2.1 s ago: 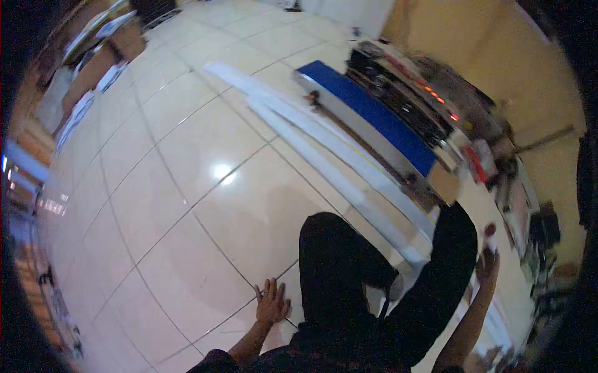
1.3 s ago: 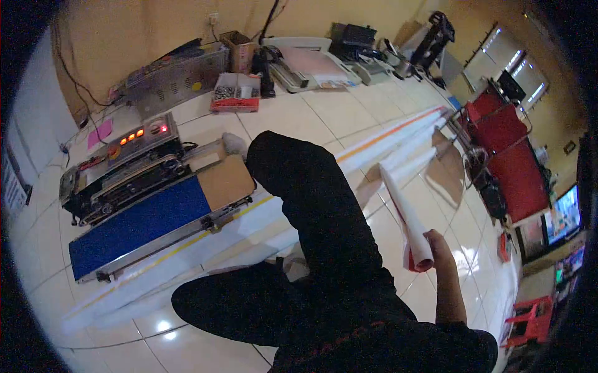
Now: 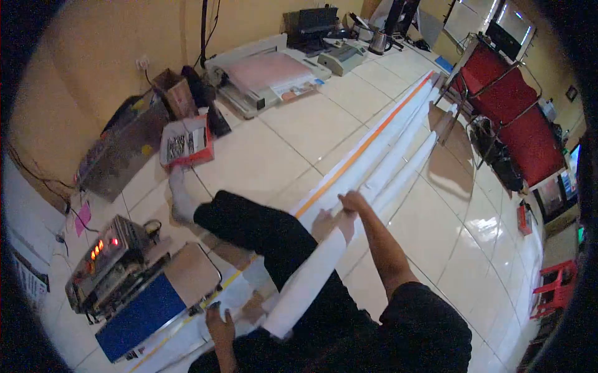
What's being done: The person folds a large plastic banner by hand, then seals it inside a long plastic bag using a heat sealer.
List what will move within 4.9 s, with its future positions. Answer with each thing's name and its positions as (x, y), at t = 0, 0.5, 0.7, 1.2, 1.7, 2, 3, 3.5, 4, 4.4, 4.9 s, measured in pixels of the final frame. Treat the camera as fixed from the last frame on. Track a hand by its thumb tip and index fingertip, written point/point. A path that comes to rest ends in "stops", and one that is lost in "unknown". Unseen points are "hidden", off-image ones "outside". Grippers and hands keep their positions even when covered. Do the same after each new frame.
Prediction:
white plastic banner with red stripe: (344, 228) (346, 222) (354, 206) (340, 224) (336, 236) (325, 242) (313, 250) (348, 213) (330, 240) (344, 220) (331, 219)
left hand: (231, 315)/(217, 307) (246, 291)/(234, 282) (253, 285)/(242, 275) (227, 308)/(212, 305) (228, 318)/(222, 314) (256, 319)/(250, 305) (219, 346)/(205, 337) (217, 307)/(198, 302) (219, 301)/(199, 293) (221, 293)/(200, 286) (224, 289)/(205, 287)
right hand: (335, 193)/(343, 202) (340, 191)/(343, 195) (352, 178)/(353, 184) (313, 229)/(312, 222) (328, 269)/(312, 257) (306, 276)/(291, 269) (360, 183)/(376, 179) (374, 167)/(390, 171) (322, 255)/(324, 251) (382, 168)/(390, 168) (404, 136)/(401, 136)

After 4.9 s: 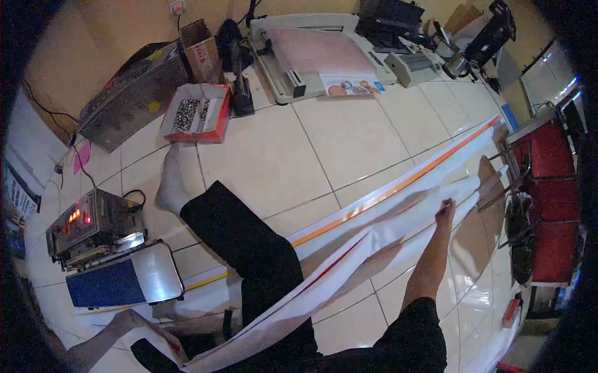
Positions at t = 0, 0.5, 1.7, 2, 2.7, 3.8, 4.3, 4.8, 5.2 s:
white plastic banner with red stripe: (322, 284) (316, 261) (294, 253) (286, 259) (299, 233) (330, 157) (317, 157) (331, 202) (331, 202)
left hand: (174, 330)/(160, 311) (176, 333)/(163, 315) (165, 345)/(155, 331) (164, 349)/(153, 335) (156, 352)/(146, 342) (210, 204)/(206, 181) (206, 223)/(205, 200) (215, 272)/(211, 251) outside/(161, 371)
right hand: (450, 195)/(446, 193) (480, 154)/(478, 142) (358, 200)/(351, 205) (370, 187)/(361, 187) (316, 202)/(312, 200) (345, 159)/(338, 146) (347, 171)/(348, 159) (321, 237)/(327, 221) (290, 285)/(298, 268)

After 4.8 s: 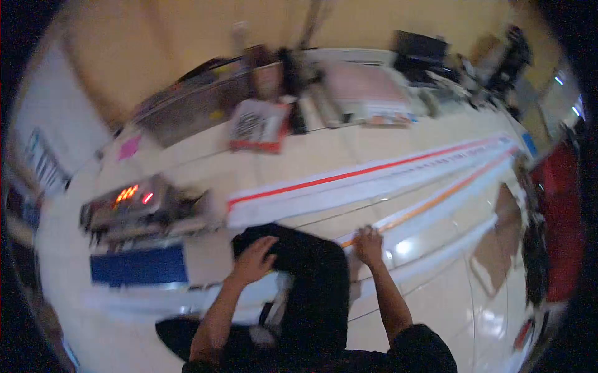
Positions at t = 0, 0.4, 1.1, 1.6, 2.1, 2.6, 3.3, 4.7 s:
white plastic banner with red stripe: (350, 185) (350, 185) (350, 185) (350, 185) (350, 185) (343, 193) (322, 193) (205, 227)
left hand: (271, 258)/(270, 240) (189, 360)/(187, 354) outside outside (161, 344)/(157, 339) (240, 274)/(247, 272) (248, 274)/(256, 274) (179, 239)/(180, 244)
right hand: (359, 243)/(365, 229) (328, 283)/(337, 268) (202, 214)/(203, 202) (202, 193)/(205, 187) (325, 256)/(324, 262) (308, 219)/(310, 221) (286, 224)/(285, 231) (218, 228)/(216, 222)

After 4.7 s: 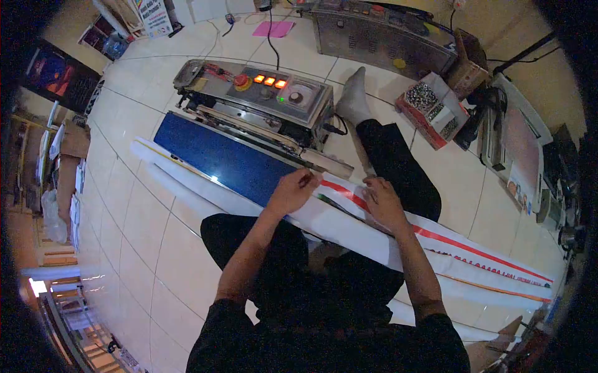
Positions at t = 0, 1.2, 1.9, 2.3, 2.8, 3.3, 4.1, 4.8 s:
white plastic banner with red stripe: (411, 238) (372, 251) (383, 256) (391, 253) (417, 246) (429, 244) (399, 245) (409, 242)
left hand: (319, 179)/(312, 180) (299, 178)/(302, 170) (300, 181)/(304, 174) (306, 180)/(309, 178) (312, 174)/(312, 174) (310, 169)/(310, 170) (312, 172)/(313, 168) (313, 169)/(315, 168)
right hand: (366, 195)/(366, 184) (311, 186)/(312, 173) (309, 186)/(312, 181) (320, 190)/(324, 186) (388, 213)/(393, 212) (407, 219)/(407, 220) (375, 207)/(378, 202) (339, 186)/(342, 185)

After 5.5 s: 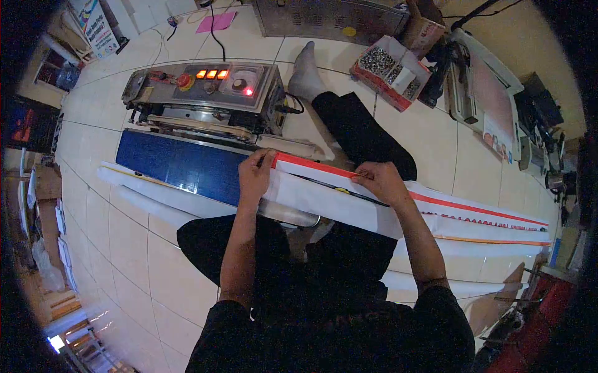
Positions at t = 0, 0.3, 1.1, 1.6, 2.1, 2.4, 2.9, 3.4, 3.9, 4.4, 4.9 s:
white plastic banner with red stripe: (383, 207) (383, 205) (382, 200) (374, 197) (362, 187) (359, 187) (354, 182) (349, 184) (358, 184) (354, 182) (347, 182)
left hand: (272, 153)/(273, 151) (273, 152)/(272, 149) (279, 148)/(275, 145) (265, 153)/(260, 153) (245, 146)/(240, 146) (239, 143)/(228, 149) (228, 143)/(219, 150) (222, 143)/(220, 149) (215, 142)/(213, 147) (206, 143)/(203, 145) (198, 141)/(198, 144)
right hand: (354, 180)/(358, 174) (358, 178)/(361, 175) (366, 175)/(368, 176) (355, 170)/(357, 171) (335, 160)/(337, 162) (328, 158)/(331, 160) (316, 154)/(320, 155) (311, 153)/(323, 155) (349, 160)/(352, 159) (341, 159)/(345, 160) (335, 158)/(338, 157)

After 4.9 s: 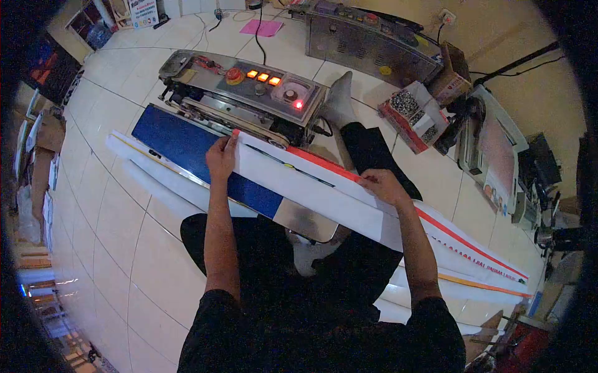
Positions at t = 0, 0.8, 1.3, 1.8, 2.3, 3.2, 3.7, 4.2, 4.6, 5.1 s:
white plastic banner with red stripe: (366, 205) (369, 208) (367, 208) (364, 207) (380, 212) (348, 202) (339, 199) (349, 201) (355, 204) (342, 199)
left hand: (235, 137)/(232, 140) (223, 132)/(220, 133) (218, 128)/(215, 130) (204, 133)/(201, 132) (313, 193)/(317, 182) (260, 168)/(259, 159) (200, 140)/(187, 130) (194, 140)/(183, 129) (189, 134)/(181, 127) (271, 90)/(265, 83)
right hand: (360, 182)/(361, 182) (408, 207)/(408, 206) (409, 208)/(407, 209) (403, 203)/(403, 206) (415, 212)/(415, 213) (418, 215)/(419, 216) (413, 211)/(414, 213) stops

